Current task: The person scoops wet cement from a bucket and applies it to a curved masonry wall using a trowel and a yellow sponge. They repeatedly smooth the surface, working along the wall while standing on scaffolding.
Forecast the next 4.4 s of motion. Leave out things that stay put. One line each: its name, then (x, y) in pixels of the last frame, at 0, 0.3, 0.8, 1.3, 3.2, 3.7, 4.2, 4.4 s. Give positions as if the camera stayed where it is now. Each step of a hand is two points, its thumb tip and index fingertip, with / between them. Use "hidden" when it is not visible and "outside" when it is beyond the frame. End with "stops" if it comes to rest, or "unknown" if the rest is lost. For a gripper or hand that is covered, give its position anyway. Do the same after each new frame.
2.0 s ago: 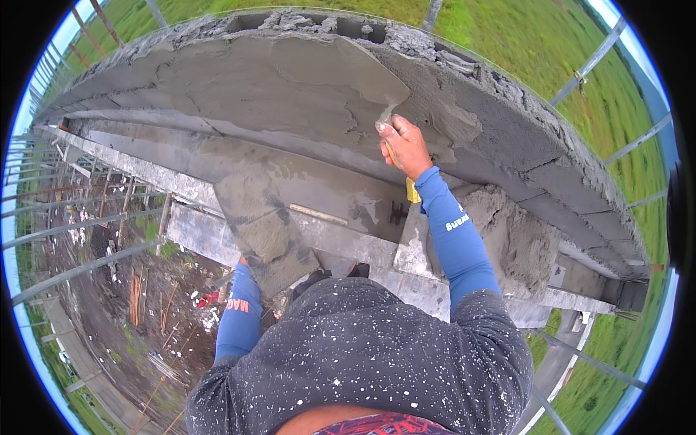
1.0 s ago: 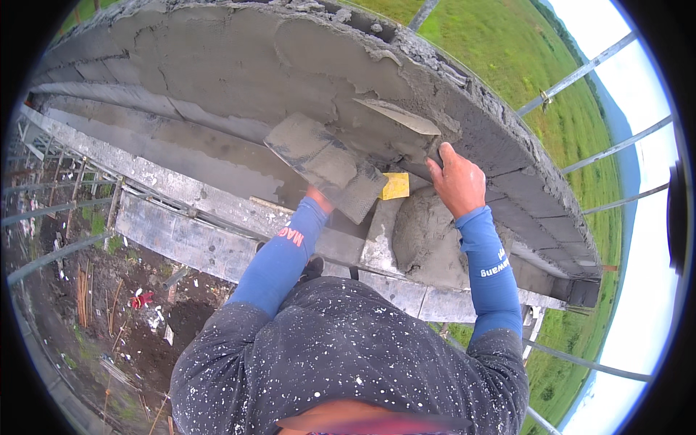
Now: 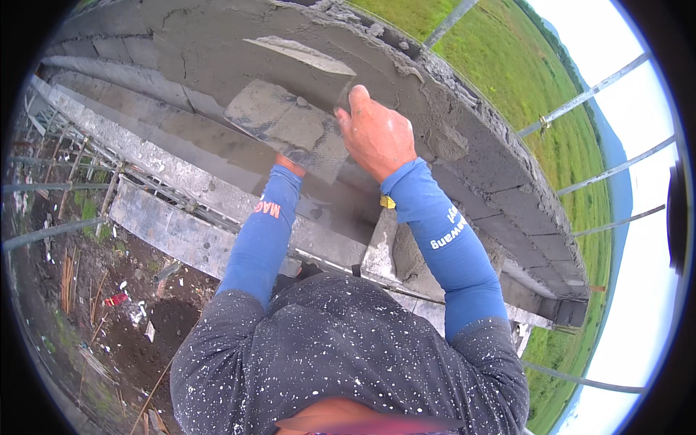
steel trowel with yellow handle: (315, 61) (352, 155) (345, 206) (441, 132) (456, 163) (457, 124) (464, 121) (407, 148)
rectangular wooden plastering float: (288, 128) hidden hidden hidden (258, 189) (270, 189) (316, 173) (341, 166)
right hand: (344, 113)/(363, 108) (370, 194)/(381, 184) (369, 228)/(380, 220) (440, 177)/(449, 175) (471, 196)/(479, 192) (471, 161)/(483, 160) (470, 166)/(484, 163) (416, 195)/(431, 189)

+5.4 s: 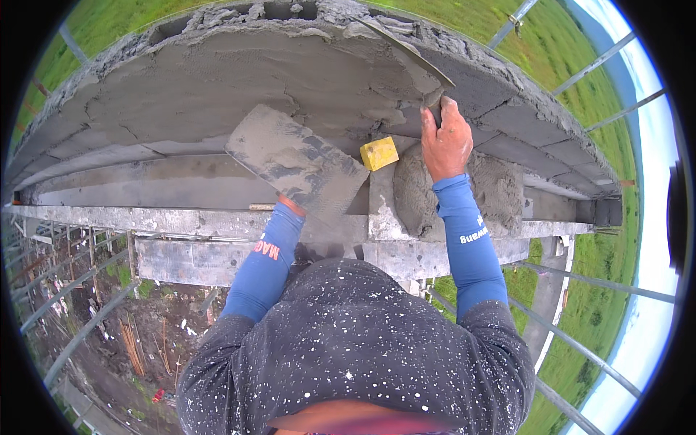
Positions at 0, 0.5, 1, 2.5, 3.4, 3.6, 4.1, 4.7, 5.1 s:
steel trowel with yellow handle: (420, 63) (359, 180) (341, 81) (465, 115) (477, 196) (455, 222) (460, 224) (468, 227) (468, 227)
rectangular wooden plastering float: (297, 163) (286, 152) (274, 175) hidden hidden (298, 180) (443, 194) (430, 185) (430, 185)
left hand: (294, 161)/(314, 150) (298, 158)/(311, 144) (274, 185)/(275, 172) unknown
right hand: (422, 111)/(438, 101) (398, 187)/(400, 174) (371, 123)/(382, 107) (467, 147)/(479, 140) (476, 222)/(483, 223) (469, 215)/(471, 222) (453, 228)/(455, 228) (427, 141)/(429, 142) (278, 217)/(263, 185)

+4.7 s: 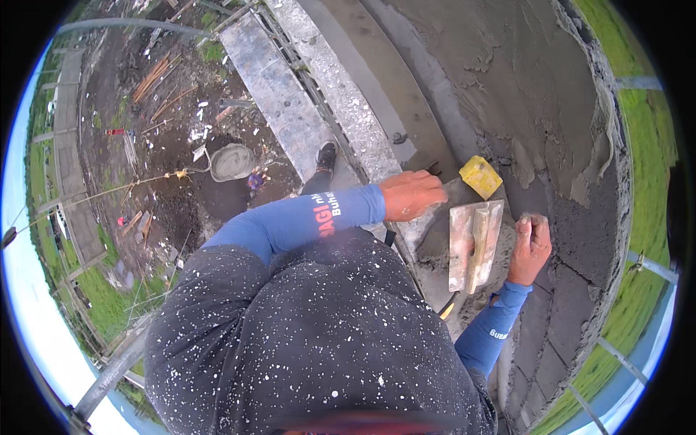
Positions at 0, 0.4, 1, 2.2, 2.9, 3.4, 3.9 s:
cement-coated bucket with wire handle: (233, 163) (233, 163) (130, 147) (152, 177) (233, 226) (246, 277) (249, 304)
hoist rope with metal hook: (181, 173) (181, 173) (119, 159) (135, 194) (145, 260) (158, 321) (152, 252)
left hand: (422, 208)/(439, 200) (205, 188)/(193, 198) (110, 187)/(123, 185) (72, 220)/(83, 218) (222, 179)/(233, 178) (207, 224)/(224, 219) (216, 253)/(232, 246)
right hand: (525, 219)/(523, 222) (364, 108)/(386, 79) (352, 114)/(376, 82) (217, 192)/(222, 187) (170, 223)/(174, 211) (176, 258)/(174, 243) (173, 211)/(171, 198)

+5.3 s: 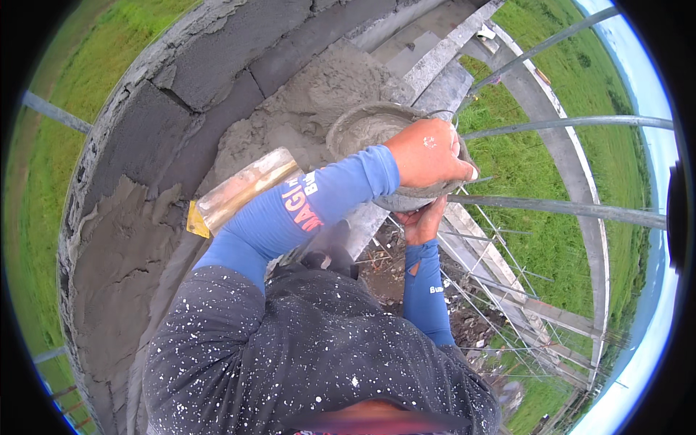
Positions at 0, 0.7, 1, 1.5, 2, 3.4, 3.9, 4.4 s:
cement-coated bucket with wire handle: (391, 156) (364, 83) (341, 87) (318, 93) (301, 79) (459, 160) (440, 246) (414, 345)
hoist rope with metal hook: hidden hidden hidden hidden hidden hidden (355, 396) (331, 382)
left hand: (472, 177)/(438, 160) (340, 60)/(320, 58) (308, 61)/(286, 62) (267, 105)/(262, 115) (247, 116)/(253, 117) (464, 85)/(422, 96) (484, 197)/(458, 197) (472, 332)/(454, 323)
right hand: (446, 189)/(425, 180) (389, 66)/(400, 82) (392, 85)/(379, 93) (352, 65)/(361, 73) (317, 44)/(343, 30) (424, 218)/(415, 216) (345, 399)/(346, 402) (353, 411)/(348, 404)

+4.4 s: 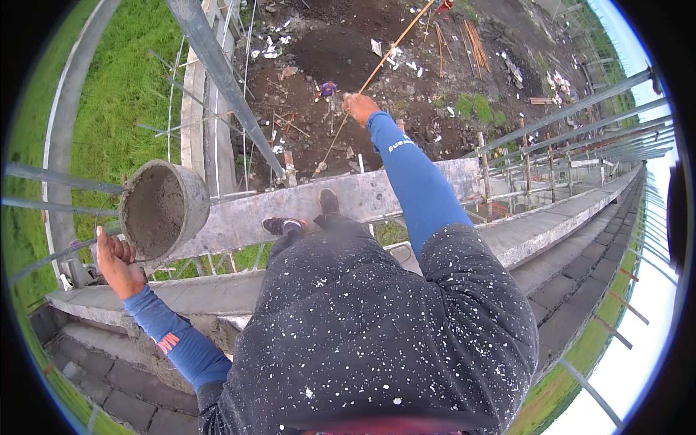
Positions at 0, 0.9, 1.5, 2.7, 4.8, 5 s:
cement-coated bucket with wire handle: (162, 210) (306, 173) (371, 99) (353, 24) (352, 110) (329, 122)
hoist rope with metal hook: (328, 152) (401, 160) (400, 44) (375, 171) (385, 53) (355, 80)
left hand: (98, 229)/(108, 252) (315, 117)/(306, 95) (419, 18)/(380, 35) unknown
right hand: (344, 97)/(344, 105) (351, 18)/(359, 32) (402, 62)/(399, 51) (398, 138)/(387, 152) outside (391, 1)/(388, 18)

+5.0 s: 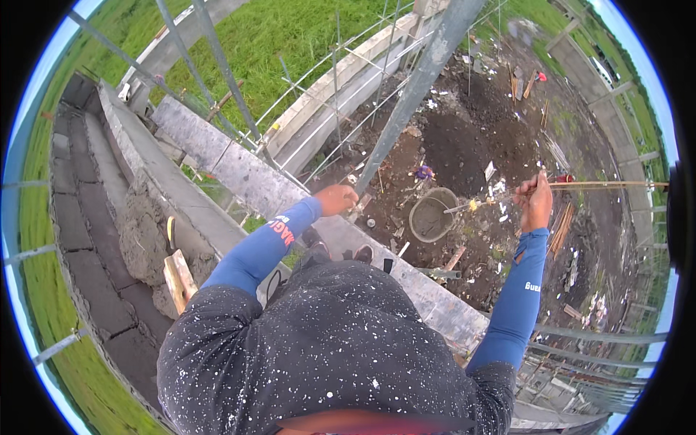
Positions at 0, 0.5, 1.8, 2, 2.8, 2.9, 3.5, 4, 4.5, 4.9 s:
steel trowel with yellow handle: (171, 237) (171, 237) (171, 237) (171, 237) (171, 237) (173, 245) (158, 248) (110, 228) (126, 245) (132, 244)
yellow sponge: hidden (213, 341) (213, 341) (213, 341) (225, 339) (225, 339) (194, 342) (180, 333) (137, 286) (120, 243)
cement-coated bucket with wire handle: (434, 214) (391, 216) hidden hidden hidden hidden hidden hidden hidden hidden
hoist rope with metal hook: (475, 203) (430, 204) hidden hidden hidden hidden hidden hidden hidden hidden
left hand: (353, 204)/(355, 200) (282, 241)/(284, 235) (197, 250)/(197, 244) (187, 271)/(186, 266) (235, 331)/(217, 347) (234, 333)/(217, 349) (199, 333)/(190, 357) (187, 325)/(175, 347) (131, 285)/(128, 287) (111, 237)/(111, 243)
right hand: (544, 171)/(532, 182) (538, 161)/(528, 162) (297, 137)/(300, 141) (243, 160)/(245, 163) (179, 217)/(180, 214) (185, 224)/(180, 221) (169, 231)/(171, 221) (115, 189)/(114, 179) (135, 224)/(135, 225) (129, 245)/(131, 245)

